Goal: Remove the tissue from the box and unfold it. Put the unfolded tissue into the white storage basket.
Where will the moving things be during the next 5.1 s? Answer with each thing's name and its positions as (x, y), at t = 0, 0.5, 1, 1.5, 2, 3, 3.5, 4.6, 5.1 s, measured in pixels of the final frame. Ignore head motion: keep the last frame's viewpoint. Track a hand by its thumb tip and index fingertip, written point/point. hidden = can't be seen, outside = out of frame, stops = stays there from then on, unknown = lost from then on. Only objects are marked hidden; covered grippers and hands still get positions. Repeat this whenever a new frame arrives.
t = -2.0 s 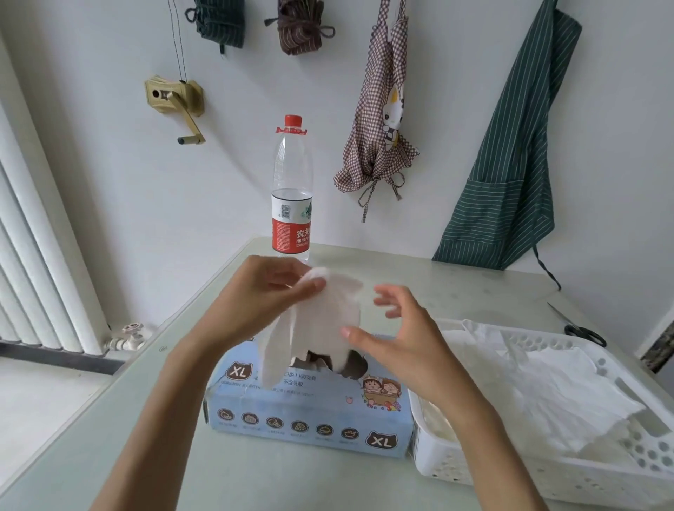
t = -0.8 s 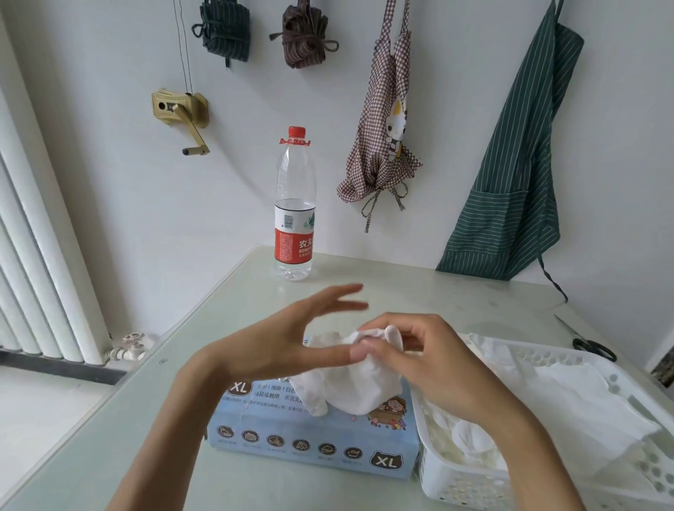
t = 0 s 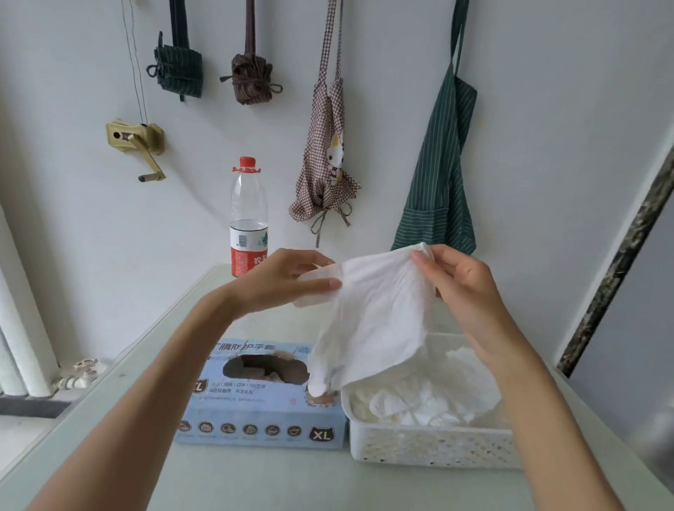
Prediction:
white tissue: (374, 314) (446, 290) (417, 334) (434, 376) (427, 378) stops
white tissue: hidden hidden hidden hidden hidden hidden hidden (269, 356) (279, 377)
left hand: (341, 283)/(343, 278) (368, 259)/(375, 268) (369, 292)/(372, 299) (396, 302)/(397, 296) (425, 407)/(406, 344) (285, 327)/(283, 299) (251, 388)/(228, 336) (261, 366)/(257, 327) (276, 361)/(279, 323)
right hand: (415, 253)/(404, 263) (475, 230)/(470, 234) (457, 298)/(468, 315) (485, 335)/(492, 325) (454, 375)/(456, 342) (418, 339)/(418, 308) (265, 365)/(260, 360) (274, 342)/(267, 344) (280, 326)/(284, 331)

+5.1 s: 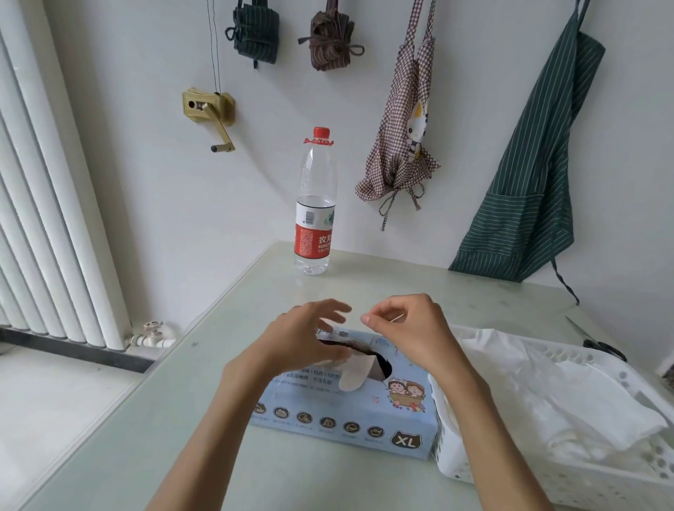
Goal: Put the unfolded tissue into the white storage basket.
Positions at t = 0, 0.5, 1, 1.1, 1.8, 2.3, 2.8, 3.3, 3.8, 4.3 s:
white tissue: (356, 369) (350, 362) (334, 340) (338, 337) (343, 330) (368, 326) (375, 286) (560, 297) (589, 295) (528, 388)
left hand: (354, 351)/(356, 309) (357, 337)/(352, 322) (326, 305)/(332, 305) (315, 298)/(322, 299) (340, 303)/(330, 297) (318, 305)/(315, 303) (306, 246)/(314, 249) (448, 262)/(449, 264) (461, 213)/(464, 220) (482, 310)/(472, 305)
right hand: (360, 313)/(364, 319) (357, 342)/(355, 342) (357, 341)/(360, 340) (361, 325)/(365, 330) (368, 316)/(372, 322) (415, 293)/(409, 294) (443, 238)/(432, 240) (655, 217)/(637, 219) outside (599, 345)/(608, 359)

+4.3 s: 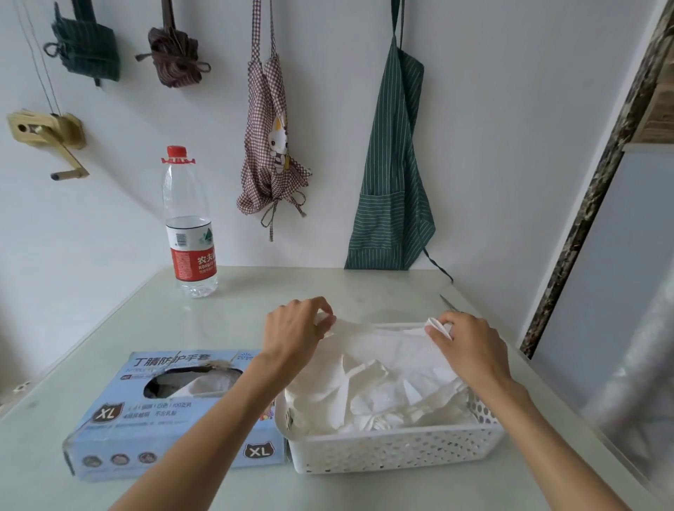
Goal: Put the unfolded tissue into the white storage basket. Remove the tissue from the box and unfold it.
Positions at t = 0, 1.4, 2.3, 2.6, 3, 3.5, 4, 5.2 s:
white tissue: (374, 371) (345, 377) (374, 379) stops
white tissue: (209, 382) (209, 382) (209, 382) (209, 382) (209, 382) (209, 382) (184, 384) (213, 371)
left hand: (335, 307)/(330, 303) (295, 352)/(292, 340) (373, 386)/(350, 319) (371, 422)/(347, 345) (335, 382)/(311, 325) (185, 406)/(187, 351) (183, 405)/(185, 348) (200, 355)/(200, 355)
right hand: (430, 319)/(439, 330) (380, 404)/(372, 396) (388, 374)/(388, 337) (389, 399)/(404, 349) (403, 345)/(408, 334) (226, 371)/(222, 370) (203, 357)/(201, 362) (211, 389)/(235, 375)

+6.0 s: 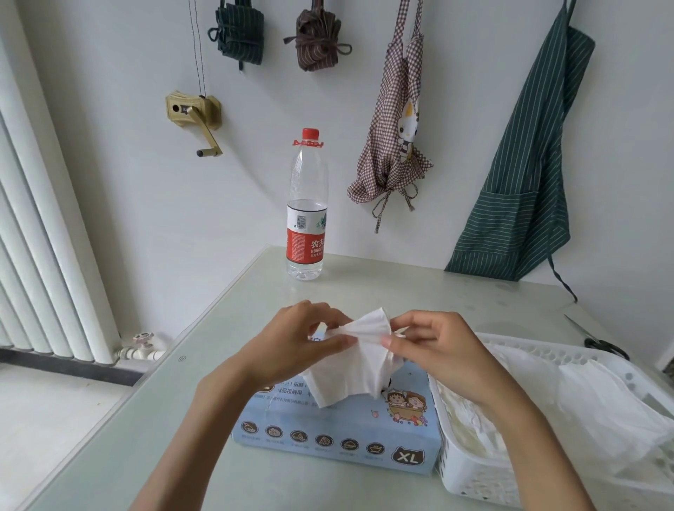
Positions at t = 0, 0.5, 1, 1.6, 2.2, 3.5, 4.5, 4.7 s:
white tissue: (353, 360) (380, 351) (407, 340) (526, 321) (641, 299) (567, 413) stops
white tissue: hidden (332, 340) (340, 365) stops
left hand: (355, 333)/(363, 325) (330, 313)/(323, 304) (346, 329)/(356, 287) (518, 285)/(498, 294) (510, 271)/(509, 279) (521, 317)/(500, 298) (474, 358)/(446, 300) (323, 347)/(318, 313)
right hand: (377, 336)/(377, 333) (387, 328)/(385, 327) (440, 291)/(434, 292) (580, 242)/(566, 234) outside (617, 344)/(605, 324) (581, 371)/(572, 337) (447, 347)/(431, 334)

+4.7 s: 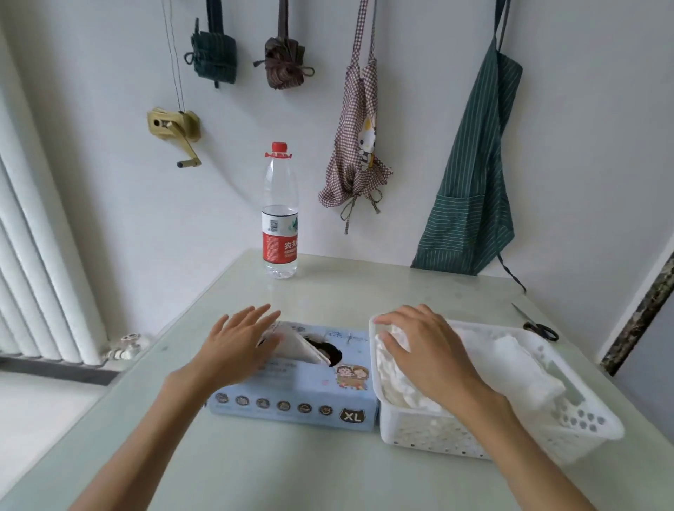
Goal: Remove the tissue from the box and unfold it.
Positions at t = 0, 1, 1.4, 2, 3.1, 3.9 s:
white tissue: (295, 346) (329, 290) (399, 299) (457, 271) (462, 371) (462, 371)
left hand: (284, 332)/(282, 305) (334, 272)/(340, 262) (392, 287)/(387, 280) (394, 248)/(402, 263) (420, 282)/(416, 277) (436, 392)/(401, 322)
right hand: (379, 326)/(370, 316) (347, 231)/(345, 231) (425, 214)/(416, 218) (523, 212)/(514, 211) (536, 324)/(543, 308) (493, 372)/(493, 331)

